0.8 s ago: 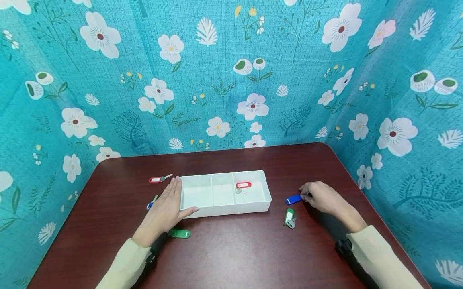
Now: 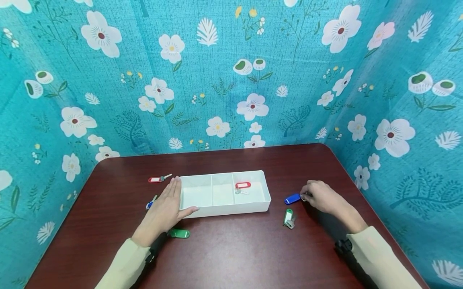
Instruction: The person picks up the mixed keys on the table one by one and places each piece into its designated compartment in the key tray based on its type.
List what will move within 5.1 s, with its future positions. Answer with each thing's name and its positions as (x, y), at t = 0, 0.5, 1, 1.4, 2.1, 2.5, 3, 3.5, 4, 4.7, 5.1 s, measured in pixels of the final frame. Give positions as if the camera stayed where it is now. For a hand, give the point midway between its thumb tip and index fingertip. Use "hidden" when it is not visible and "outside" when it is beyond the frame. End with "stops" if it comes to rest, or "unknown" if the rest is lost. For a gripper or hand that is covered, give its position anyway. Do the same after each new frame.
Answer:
key with blue tag: (295, 198) (293, 197) (294, 195) (294, 193) (291, 189) (290, 187) (289, 184) (282, 177) (276, 174) (270, 174) (265, 175)
right hand: (306, 197) (304, 195) (304, 191) (303, 190) (298, 186) (298, 184) (296, 181) (289, 174) (282, 172) (275, 171) (271, 172)

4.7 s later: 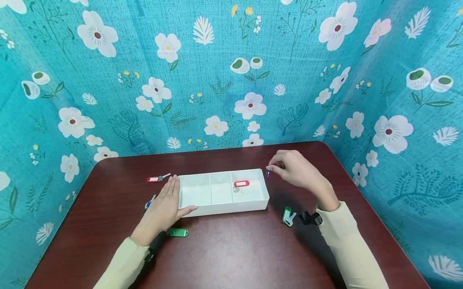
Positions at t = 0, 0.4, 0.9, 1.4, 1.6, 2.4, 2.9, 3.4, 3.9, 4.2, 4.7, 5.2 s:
key with blue tag: (268, 173) (262, 174) (255, 178) (244, 179) (240, 179) (229, 182) (224, 182) (220, 180) (217, 180) (215, 181) stops
right hand: (273, 170) (268, 171) (260, 174) (250, 175) (245, 175) (232, 177) (227, 178) (224, 176) (220, 177) (218, 177) stops

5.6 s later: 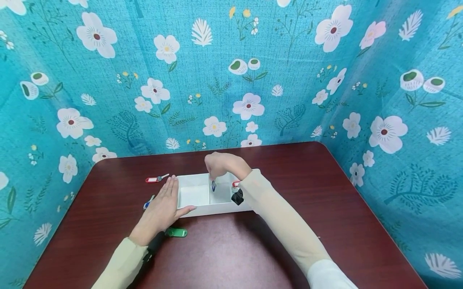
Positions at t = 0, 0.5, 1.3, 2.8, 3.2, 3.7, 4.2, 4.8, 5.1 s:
key with blue tag: (213, 185) (215, 185) (215, 186) (217, 195) stops
right hand: (215, 179) (215, 178) (214, 181) (214, 179) (218, 180) (220, 180) (224, 181) (229, 184) (233, 185)

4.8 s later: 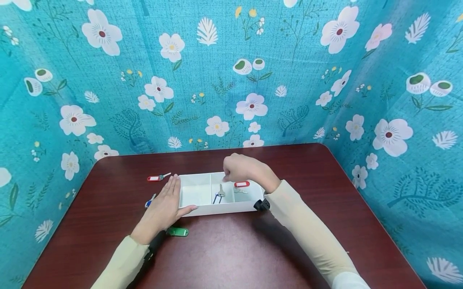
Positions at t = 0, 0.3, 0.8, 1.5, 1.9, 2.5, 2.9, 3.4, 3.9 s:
right hand: (232, 184) (236, 185) (245, 183) (250, 180) (255, 179) (266, 183) (274, 186) (282, 190) (283, 201)

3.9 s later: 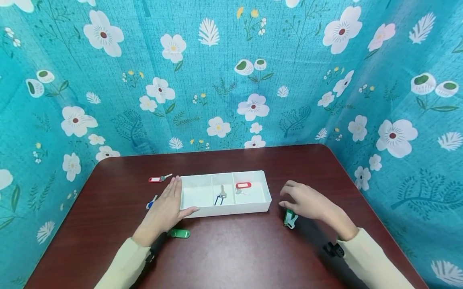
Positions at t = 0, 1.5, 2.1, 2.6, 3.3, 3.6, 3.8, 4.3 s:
right hand: (285, 202) (287, 220) (289, 221) (288, 221) (289, 222) (290, 223) (291, 225) (289, 222)

